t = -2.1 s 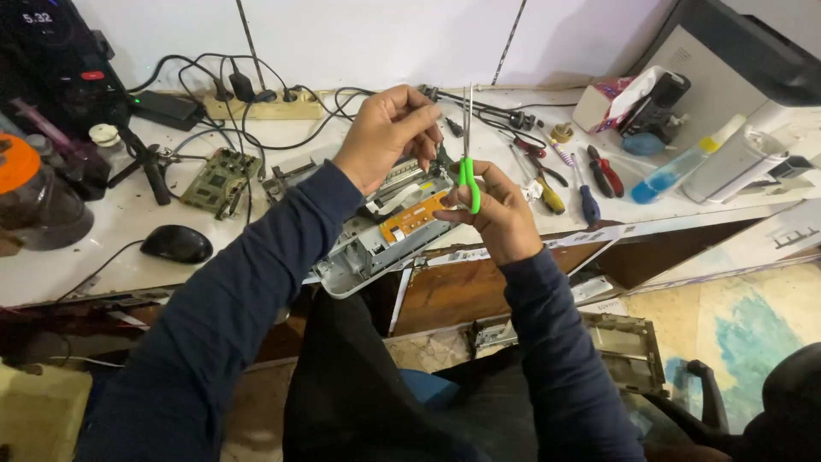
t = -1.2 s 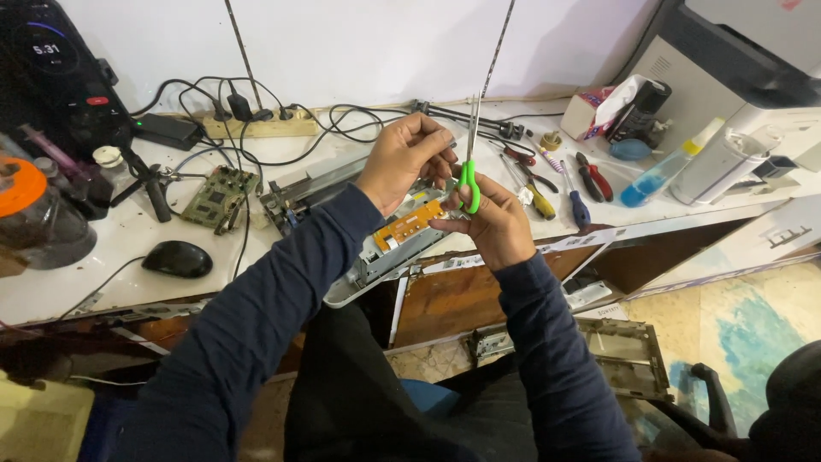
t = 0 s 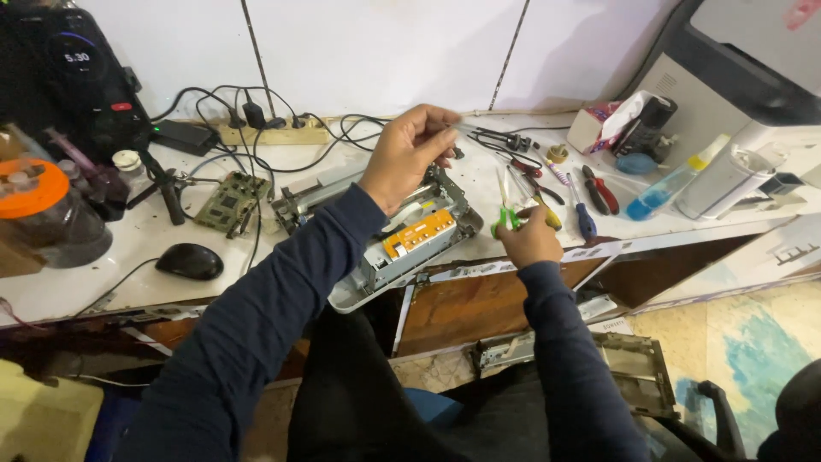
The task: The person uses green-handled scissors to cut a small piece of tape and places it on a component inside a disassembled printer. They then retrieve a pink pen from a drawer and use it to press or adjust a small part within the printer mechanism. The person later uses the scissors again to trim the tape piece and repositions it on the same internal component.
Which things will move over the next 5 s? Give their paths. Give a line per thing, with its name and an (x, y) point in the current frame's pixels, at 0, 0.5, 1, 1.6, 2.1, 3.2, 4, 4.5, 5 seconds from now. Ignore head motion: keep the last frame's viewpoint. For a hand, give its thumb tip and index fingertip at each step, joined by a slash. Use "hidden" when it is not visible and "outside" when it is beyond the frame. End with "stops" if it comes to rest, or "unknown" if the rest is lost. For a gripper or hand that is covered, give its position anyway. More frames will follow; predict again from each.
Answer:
small piece of clear tape: (462, 128) (441, 128) (418, 136) (365, 195) (370, 213) (374, 217) stops
left hand: (456, 131)/(462, 117) (433, 131)/(438, 124) (414, 139)/(416, 151) (338, 182)/(318, 212) (350, 222)/(352, 211) (354, 224)/(349, 235) (357, 229)/(365, 221) (354, 230)/(367, 220) (357, 226)/(356, 233)
right hand: (493, 230)/(520, 221) (500, 229)/(516, 226) (468, 142)/(459, 143) (393, 203)/(406, 211) (382, 212)/(396, 217) (384, 218)/(396, 225) stops

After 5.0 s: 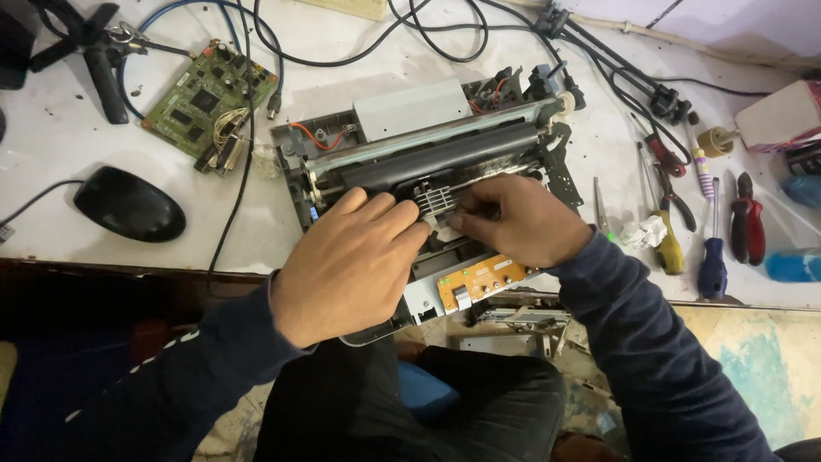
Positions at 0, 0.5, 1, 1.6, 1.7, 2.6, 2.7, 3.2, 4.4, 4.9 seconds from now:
right hand: (452, 221)/(464, 232) (452, 219)/(464, 227) (454, 225)/(458, 226) (448, 223)/(463, 231) (451, 224)/(463, 230) (458, 222)/(456, 205) (466, 212)/(459, 200) (460, 222)/(460, 201) (455, 220)/(457, 216) (448, 228)/(457, 229)

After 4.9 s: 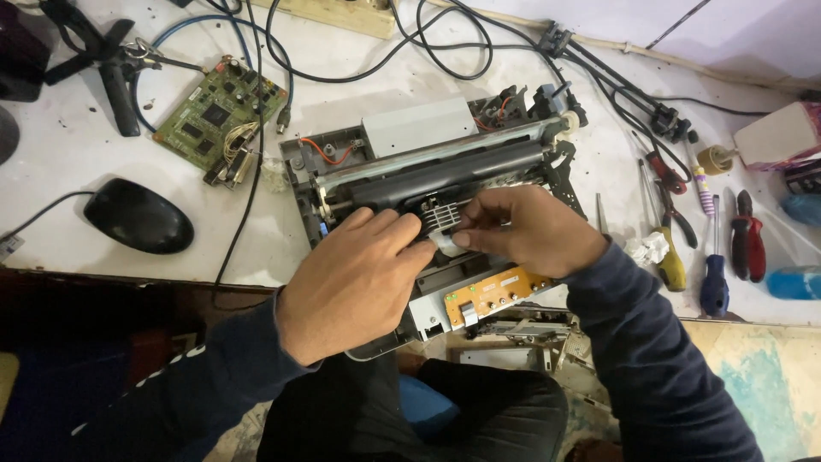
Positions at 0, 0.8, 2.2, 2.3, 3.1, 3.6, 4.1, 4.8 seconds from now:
left hand: (413, 257)/(412, 264) (407, 271)/(433, 252) (408, 271)/(439, 248) (412, 273)/(431, 254) (414, 272)/(437, 251) stops
right hand: (456, 243)/(465, 244) (460, 243)/(468, 238) (514, 265)/(525, 237) (471, 247)/(481, 226) (455, 248)/(475, 237) (453, 248)/(474, 237) (624, 236)/(637, 244) (612, 233)/(616, 228)

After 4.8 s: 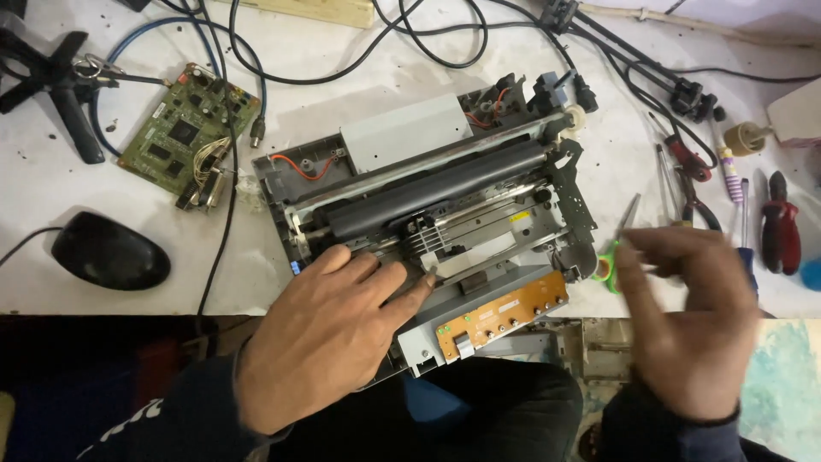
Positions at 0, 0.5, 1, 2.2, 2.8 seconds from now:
left hand: (397, 307)/(432, 279) (398, 307)/(432, 279) (393, 307)/(424, 288) (393, 309)/(418, 293) (392, 308)/(424, 287)
right hand: (624, 251)/(629, 246) (606, 272)/(610, 268) (456, 269)/(460, 252) (452, 279)/(454, 261) (443, 274)/(451, 272)

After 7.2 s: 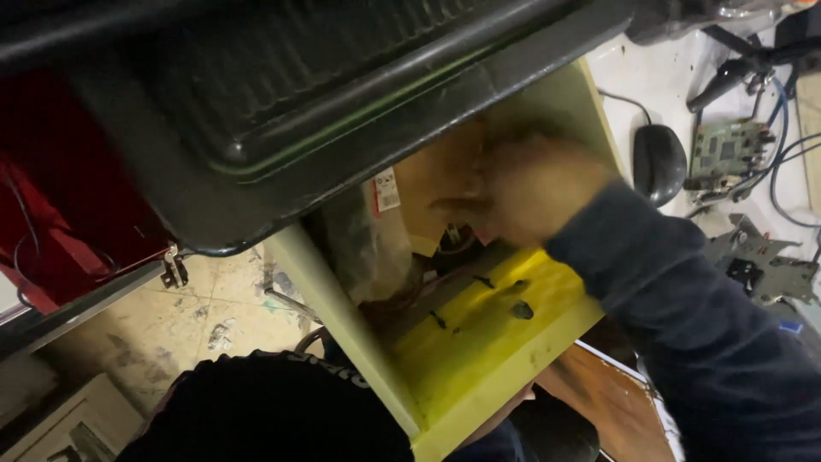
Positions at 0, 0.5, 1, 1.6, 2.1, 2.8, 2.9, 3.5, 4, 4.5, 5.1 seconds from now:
yellow plastic drawer: hidden hidden (439, 251) (492, 211) (657, 365) hidden hidden hidden hidden hidden hidden
right hand: (440, 207)/(502, 211) (406, 247)/(429, 236) (456, 282)/(469, 285) outside/(771, 412) outside outside outside outside outside outside outside

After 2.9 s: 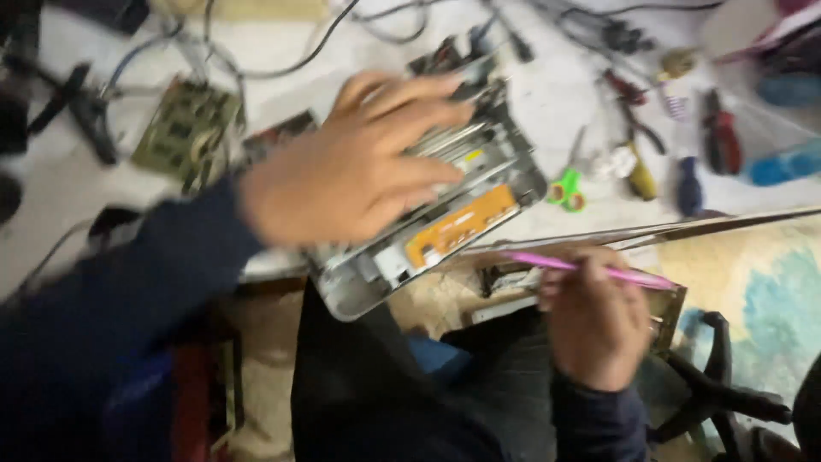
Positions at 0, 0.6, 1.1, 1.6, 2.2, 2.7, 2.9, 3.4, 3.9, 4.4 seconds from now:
pink pen: (590, 269) (566, 234) (498, 200) (456, 169) (463, 174) (464, 178) (464, 178) (459, 178) (447, 178) (428, 185)
left hand: (428, 202)/(458, 187) (387, 201)/(403, 212) (357, 217)/(363, 200) (431, 277)/(362, 210) (426, 259)/(364, 213) (431, 260)/(379, 212) (430, 263)/(381, 210) stops
right hand: (609, 279)/(588, 269) (549, 230)/(543, 226) (468, 199)/(462, 189) (441, 174)/(422, 175) (436, 184)/(434, 180) (438, 188)/(440, 188) (439, 187)/(440, 186) (433, 189)/(436, 187) (443, 190)/(399, 177) (430, 201)/(391, 181)

